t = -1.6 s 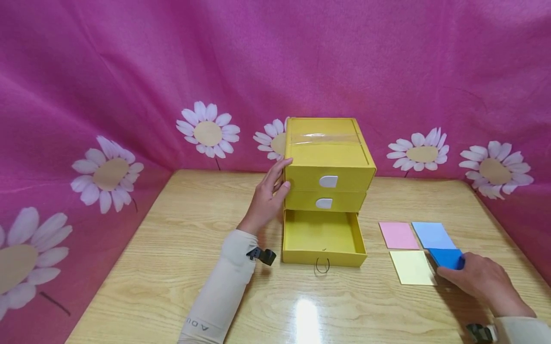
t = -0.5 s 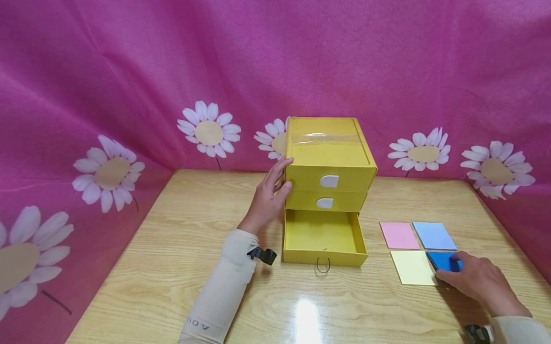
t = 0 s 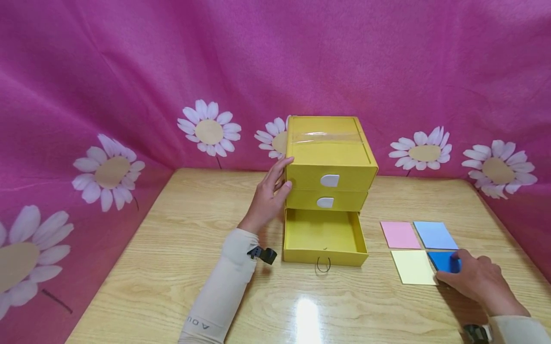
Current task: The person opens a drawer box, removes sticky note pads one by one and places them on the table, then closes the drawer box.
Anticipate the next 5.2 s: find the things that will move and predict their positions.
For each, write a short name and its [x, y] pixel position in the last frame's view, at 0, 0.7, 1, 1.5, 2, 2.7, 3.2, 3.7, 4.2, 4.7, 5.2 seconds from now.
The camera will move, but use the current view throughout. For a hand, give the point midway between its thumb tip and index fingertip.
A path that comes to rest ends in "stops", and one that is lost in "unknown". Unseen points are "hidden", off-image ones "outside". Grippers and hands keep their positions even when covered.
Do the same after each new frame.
right hand: [443, 261] [442, 258] [443, 259] [438, 249] [421, 243] [398, 246] [380, 252] [362, 254] [347, 257] [337, 261] [329, 265]

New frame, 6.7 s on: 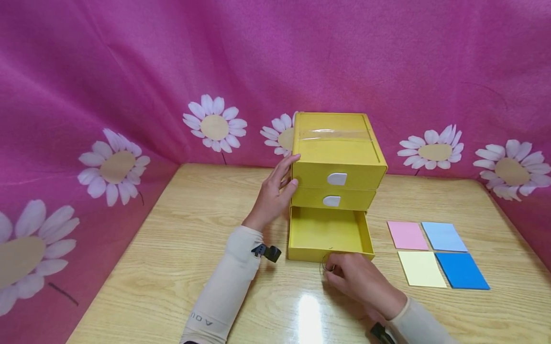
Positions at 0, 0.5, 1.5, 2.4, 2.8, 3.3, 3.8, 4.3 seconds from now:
yellow drawer with wire loop handle: [331, 239] [330, 236] [330, 229] [329, 223] [328, 219] [328, 217] stops
right hand: [328, 269] [328, 264] [326, 249] [326, 239] [326, 233] [328, 229] [330, 226] [329, 223]

